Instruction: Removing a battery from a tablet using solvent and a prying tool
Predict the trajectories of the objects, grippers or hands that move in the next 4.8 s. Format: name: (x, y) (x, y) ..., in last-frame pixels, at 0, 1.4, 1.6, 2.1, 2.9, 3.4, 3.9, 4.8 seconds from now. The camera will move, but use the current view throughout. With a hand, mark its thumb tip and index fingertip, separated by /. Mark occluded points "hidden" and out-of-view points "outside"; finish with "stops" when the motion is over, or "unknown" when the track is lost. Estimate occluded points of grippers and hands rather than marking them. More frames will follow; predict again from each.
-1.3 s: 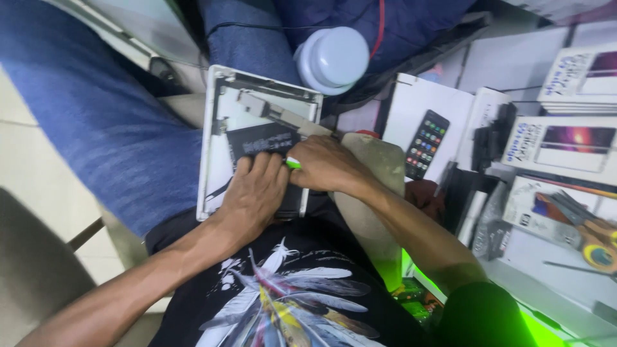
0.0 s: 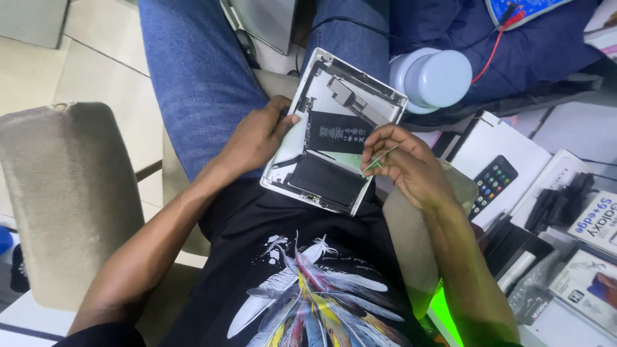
open silver tablet housing: (334, 131) (334, 129) (331, 127) (339, 132) (335, 131) (334, 131) (333, 134) (361, 96)
black two-cell tablet battery: (333, 156) (332, 154) (329, 154) (337, 157) (333, 156) (333, 152) (331, 160) (344, 139)
green plastic prying card: (376, 162) (382, 181) (378, 186) (370, 189) (372, 187) (374, 186) (363, 193) (384, 192)
left hand: (299, 118)/(297, 111) (325, 207)/(325, 164) (324, 205)/(325, 165) (340, 192)/(343, 181) (330, 205)/(344, 179) (334, 210)/(347, 168) (306, 115)/(303, 123) (294, 108)/(304, 86)
right hand: (380, 157)/(367, 140) (357, 188)/(363, 181) (354, 190)/(357, 178) (351, 193)/(352, 188) (349, 191)/(356, 191) (347, 190)/(354, 183) (339, 204)/(350, 190) (350, 181)/(355, 162)

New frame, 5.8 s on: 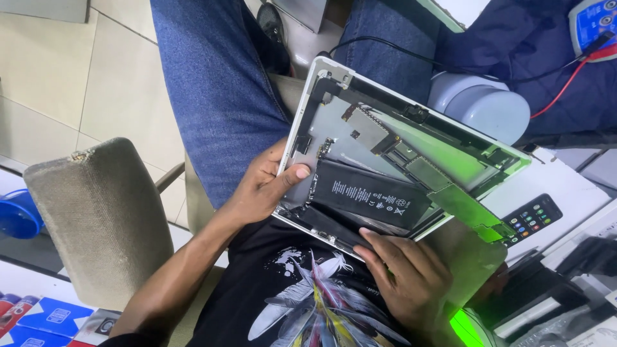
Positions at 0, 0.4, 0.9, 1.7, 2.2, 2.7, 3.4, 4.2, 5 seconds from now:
open silver tablet housing: (384, 168) (384, 163) (386, 169) (378, 173) (369, 141) (356, 158) (359, 167) (363, 164) (365, 162)
black two-cell tablet battery: (362, 210) (360, 207) (363, 213) (351, 200) (351, 179) (341, 189) (341, 178) stops
green plastic prying card: hidden hidden hidden hidden hidden (373, 226) (342, 239) (341, 240) (339, 233)
left hand: (308, 167)/(323, 151) (312, 164)/(326, 145) (309, 164)/(320, 157) (310, 148)/(311, 152) (328, 137)/(330, 142) (325, 139)/(326, 140) (290, 140)/(305, 156) (297, 141)/(305, 159) (298, 141)/(306, 158)
right hand: (354, 245)/(363, 234) (352, 247)/(363, 232) (352, 255)/(363, 245) (346, 256)/(353, 228) (353, 221)/(365, 199) (344, 221)/(368, 233) (316, 211)/(324, 211) (321, 208)/(325, 219) (319, 208)/(329, 224)

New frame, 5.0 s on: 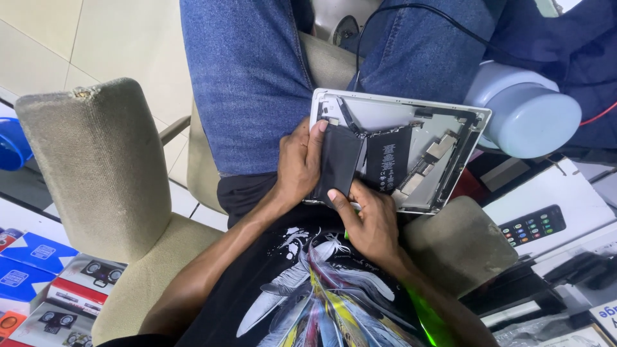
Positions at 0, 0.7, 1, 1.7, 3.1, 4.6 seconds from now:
open silver tablet housing: (393, 152) (397, 153) (396, 153) (398, 153) (398, 147) (409, 142)
black two-cell tablet battery: (361, 164) (360, 164) (359, 164) (361, 163) (364, 161) (365, 120)
green plastic prying card: (351, 220) (355, 212) (354, 213) (354, 212) (359, 208) hidden
left hand: (324, 118)/(329, 137) (326, 116)/(329, 141) (326, 116)/(329, 141) (326, 117)/(329, 139) (327, 116)/(332, 135) (325, 113)/(334, 123)
right hand: (334, 192)/(341, 209) (331, 196)/(347, 215) (330, 196)/(347, 215) (333, 197)/(347, 215) (337, 194)/(344, 208) (350, 206)/(355, 225)

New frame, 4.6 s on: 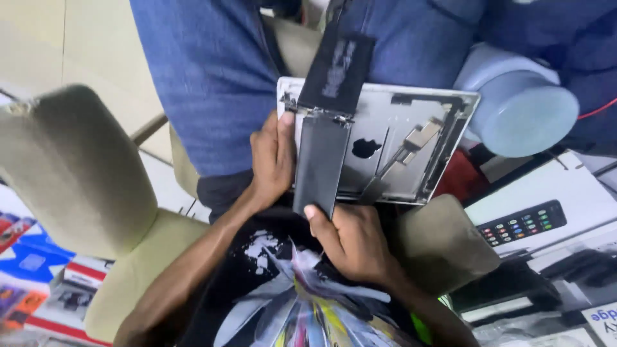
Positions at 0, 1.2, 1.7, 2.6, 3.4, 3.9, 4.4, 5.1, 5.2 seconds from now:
open silver tablet housing: (376, 143) (353, 154) stops
black two-cell tablet battery: (328, 120) (329, 164) (330, 175) (347, 168) (336, 167) (337, 165) (301, 132) (182, 64) (210, 90)
green plastic prying card: hidden (388, 244) (389, 220) (384, 249) (371, 246) (363, 250) (387, 213) (442, 154) (500, 98)
left hand: (283, 116)/(299, 123) (264, 123)/(267, 117) (275, 132)/(285, 125) (280, 117)/(294, 105) (272, 123)/(304, 118) (310, 125)/(315, 138) (248, 83)/(266, 87) (97, 47)/(143, 12) (138, 62)/(174, 39)
right hand: (311, 215)/(321, 232) (382, 203)/(388, 215) (353, 204)/(418, 139) (414, 203)/(372, 232) (353, 196)/(364, 206) (345, 197)/(359, 213) (401, 192)/(390, 152) (453, 157)/(484, 117) (516, 104)/(587, 32)

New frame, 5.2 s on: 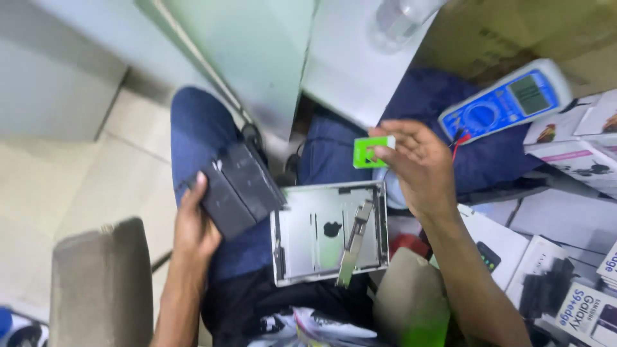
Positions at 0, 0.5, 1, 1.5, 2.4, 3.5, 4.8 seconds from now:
black two-cell tablet battery: (237, 190) (248, 201) (250, 200) (255, 190) (319, 277) (324, 289) (326, 291)
green plastic prying card: (372, 152) outside outside hidden hidden hidden hidden
left hand: (203, 177)/(219, 168) (221, 180)/(232, 178) (223, 180)/(236, 178) (227, 172)/(239, 167) (307, 250)/(309, 258) (307, 286)/(318, 292) (318, 262)/(318, 229)
right hand: (376, 151)/(386, 128) outside outside unknown

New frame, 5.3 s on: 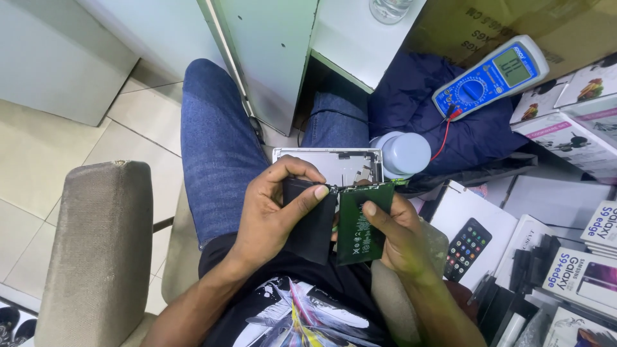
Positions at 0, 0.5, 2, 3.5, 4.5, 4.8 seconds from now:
black two-cell tablet battery: (337, 222) (338, 234) (347, 237) (335, 213) (344, 211) (344, 207)
left hand: (325, 188)/(322, 179) (323, 195)/(327, 185) (339, 191)/(336, 182) (320, 171)/(326, 155) (321, 174)/(325, 157) (317, 177)/(315, 154)
right hand: (361, 206)/(352, 198) (357, 217)/(348, 208) (373, 199)/(369, 227) (354, 217)/(338, 184) (363, 204)/(348, 176) (373, 205)/(348, 187)

